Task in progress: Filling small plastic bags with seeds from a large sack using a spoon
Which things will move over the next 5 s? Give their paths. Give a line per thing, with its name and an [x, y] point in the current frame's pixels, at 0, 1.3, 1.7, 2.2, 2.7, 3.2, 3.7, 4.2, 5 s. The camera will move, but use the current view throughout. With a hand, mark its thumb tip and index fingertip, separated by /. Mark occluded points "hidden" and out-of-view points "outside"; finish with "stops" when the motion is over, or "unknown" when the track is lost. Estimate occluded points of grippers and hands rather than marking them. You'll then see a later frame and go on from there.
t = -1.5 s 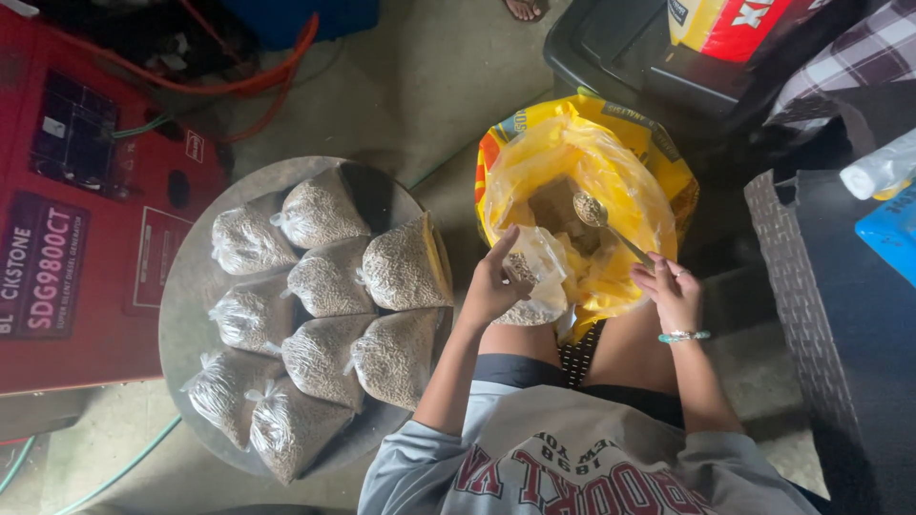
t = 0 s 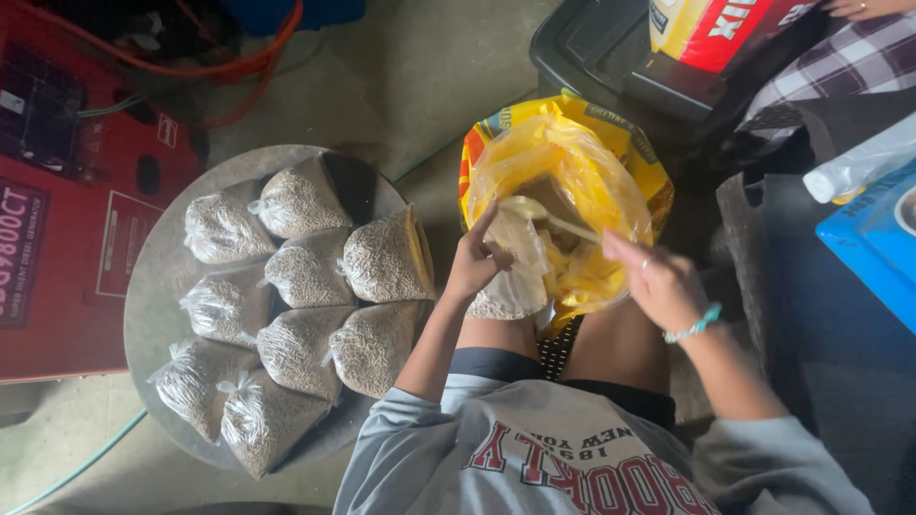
gold metal spoon: [558, 223] [543, 211] [563, 216] [609, 229] [563, 235] [575, 109] [558, 191] [554, 217] [605, 233]
left hand: [508, 258]/[493, 206] [484, 286]/[473, 231] [492, 278]/[480, 224] [507, 244]/[496, 194] [509, 241]/[497, 196] [493, 265]/[478, 214] [491, 286]/[491, 232] [509, 271]/[520, 223] [511, 252]/[517, 203]
right hand: [628, 254]/[603, 229] [563, 214]/[558, 213] [608, 238]/[599, 234] [657, 260]/[645, 251] [625, 262]/[607, 245] [657, 135]/[628, 117] [567, 197]/[570, 202] [585, 233]/[578, 233] [665, 261]/[650, 250]

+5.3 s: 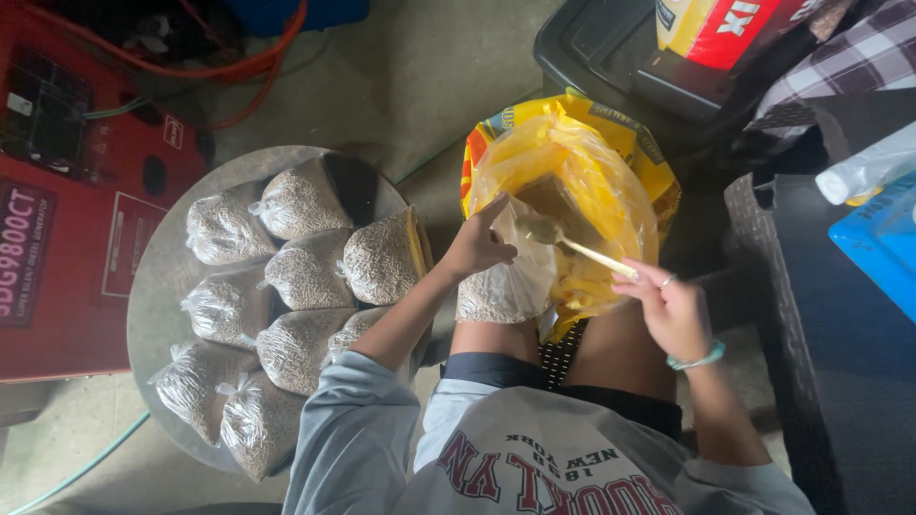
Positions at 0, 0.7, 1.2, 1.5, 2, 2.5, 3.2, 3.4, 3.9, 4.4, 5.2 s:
gold metal spoon: [575, 246] [641, 138] [574, 202] [558, 231] [559, 211] [577, 219] [538, 271] [557, 242] [554, 217] [552, 228] [571, 217]
left hand: [510, 252]/[507, 196] [502, 254]/[494, 193] [508, 257]/[505, 198] [516, 257]/[514, 201] [511, 256]/[504, 199] [510, 254]/[503, 201] [505, 268]/[498, 206] [490, 272]/[481, 213] [479, 294]/[486, 256] [492, 277]/[482, 247] [489, 287]/[477, 236]
right hand: [643, 277]/[624, 258] [681, 196]/[674, 184] [586, 220]/[584, 225] [572, 237]/[568, 241] [588, 228]/[584, 227] [614, 245]/[606, 237] [585, 291]/[574, 280] [616, 275]/[595, 249] [568, 232]/[564, 227] [584, 246]/[579, 243] [611, 248]/[605, 238]

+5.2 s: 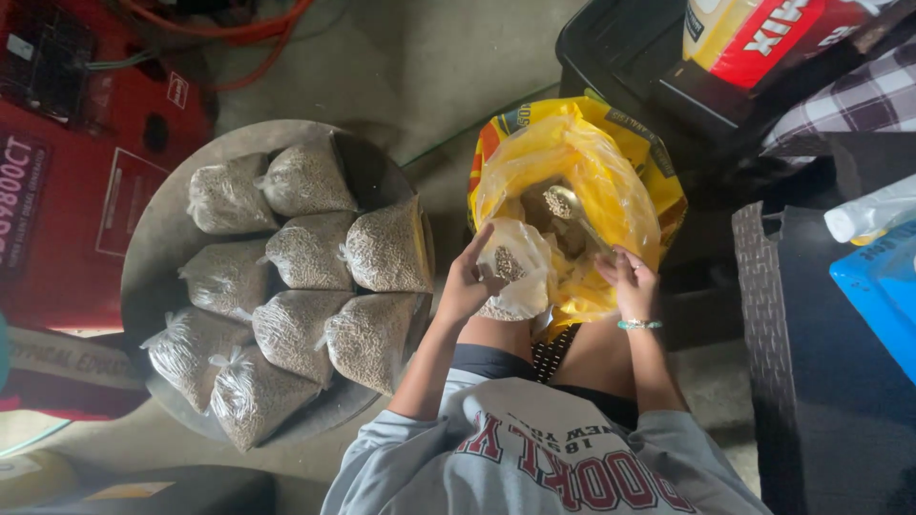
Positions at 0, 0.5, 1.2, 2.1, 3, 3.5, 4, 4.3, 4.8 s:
gold metal spoon: [581, 222] [596, 226] [604, 207] [589, 231] [561, 229] [585, 237] [614, 232] [606, 233] [618, 209]
left hand: [494, 285]/[486, 233] [495, 268]/[483, 225] [489, 271]/[485, 213] [509, 271]/[509, 233] [514, 272]/[511, 223] [519, 265]/[513, 219] [528, 262]/[522, 214] [522, 264]/[514, 210] [503, 265]/[499, 214]
right hand: [617, 256]/[612, 246] [639, 259]/[632, 248] [656, 266]/[647, 240] [598, 261]/[596, 252] [591, 247]/[584, 238] [621, 267]/[614, 257] [648, 274]/[642, 260] [647, 279]/[639, 263] [660, 273]/[654, 246]

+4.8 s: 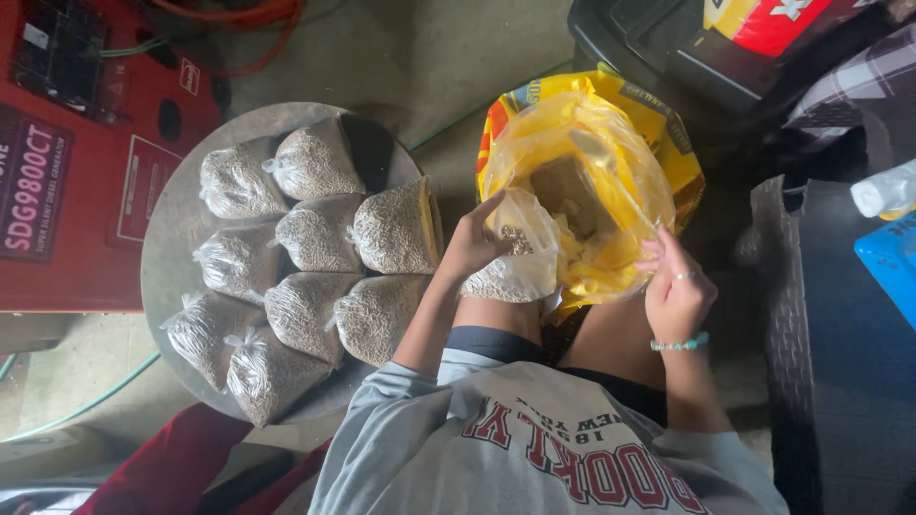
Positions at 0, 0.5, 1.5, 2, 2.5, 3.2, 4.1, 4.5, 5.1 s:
gold metal spoon: [621, 187] [586, 190] [584, 201] [615, 193] [618, 190] [578, 218] [597, 191] [564, 217] [588, 195]
open clear plastic bag of seeds: [515, 250] [503, 270] [508, 260] stops
left hand: [505, 247]/[501, 196] [462, 306]/[479, 245] [481, 258]/[487, 222] [478, 257]/[483, 226] [479, 266]/[493, 213] [484, 238]/[495, 189] [471, 255]/[496, 220] [491, 259]/[494, 252] [490, 243]/[486, 207]
right hand: [664, 253]/[657, 225] [590, 212]/[589, 202] [620, 230]/[611, 223] [652, 226]/[644, 215] [666, 225]/[656, 212] [650, 264]/[633, 240] [604, 212]/[609, 192] [579, 218]/[572, 215] [624, 222]/[616, 217]

